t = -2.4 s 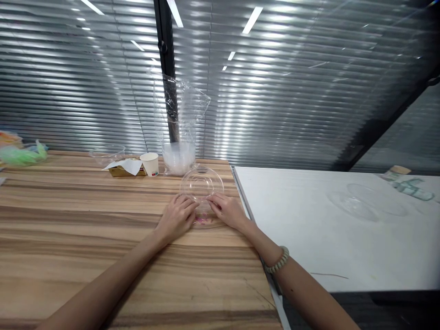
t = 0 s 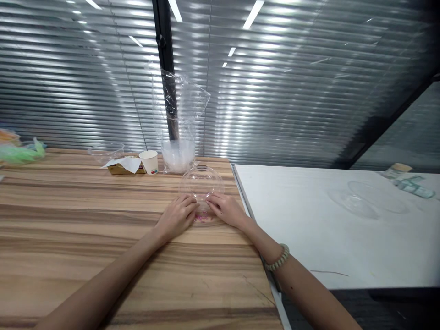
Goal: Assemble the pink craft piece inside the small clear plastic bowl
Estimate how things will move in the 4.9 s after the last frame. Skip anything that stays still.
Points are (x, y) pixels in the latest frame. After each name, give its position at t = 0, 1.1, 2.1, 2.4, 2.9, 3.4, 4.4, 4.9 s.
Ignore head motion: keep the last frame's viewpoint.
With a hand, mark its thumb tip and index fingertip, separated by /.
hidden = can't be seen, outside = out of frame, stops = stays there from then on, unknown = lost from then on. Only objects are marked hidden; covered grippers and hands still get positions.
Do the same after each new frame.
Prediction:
small clear plastic bowl: (201, 186) (199, 184) (215, 178) (212, 180) (210, 182) (210, 181) (206, 183) (204, 185)
left hand: (196, 211)/(200, 209) (191, 205)/(197, 204) (196, 208)/(190, 208) (201, 216)/(199, 212) (203, 220)/(203, 219) (199, 216)/(203, 219) (198, 203)/(197, 198) (193, 199)/(190, 193)
right hand: (209, 203)/(204, 204) (210, 199)/(205, 196) (231, 187)/(223, 185) (228, 189)/(220, 187) (226, 190)/(218, 189) (226, 190)/(218, 189) (225, 191)/(216, 190) (223, 193)/(213, 192)

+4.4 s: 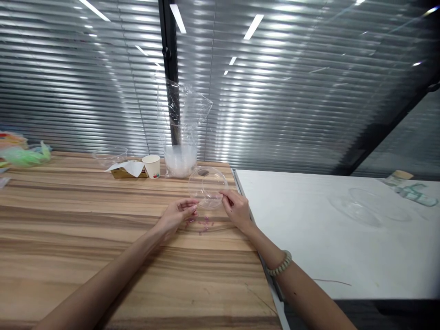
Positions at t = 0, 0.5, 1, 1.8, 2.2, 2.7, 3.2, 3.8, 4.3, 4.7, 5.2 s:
small clear plastic bowl: (208, 188) (206, 189) (205, 190) (205, 191) (200, 195) (199, 199) (204, 192) stops
left hand: (199, 207)/(198, 203) (195, 203)/(192, 198) (197, 205)/(192, 197) (195, 205)/(189, 196) (195, 203)/(190, 199) (191, 203)/(195, 203) (177, 221)/(177, 219) (185, 229)/(185, 229) (185, 239)/(185, 237) (190, 228)/(188, 230) (196, 213)/(192, 212)
right hand: (226, 196)/(218, 195) (225, 198)/(215, 197) (224, 198)/(214, 197) (223, 199)/(214, 198) (222, 200)/(212, 200) (220, 202)/(211, 201) (224, 199)/(215, 197) stops

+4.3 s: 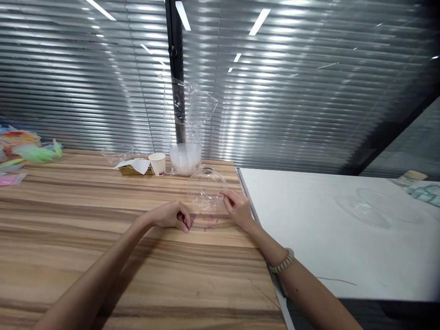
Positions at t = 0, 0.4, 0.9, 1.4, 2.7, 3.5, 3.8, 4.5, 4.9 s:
left hand: (190, 234)/(190, 232) (195, 224)/(193, 225) (200, 210)/(197, 209) (196, 200)/(197, 204) (196, 208)/(199, 211) (196, 231)/(198, 220) (198, 229)/(198, 224) stops

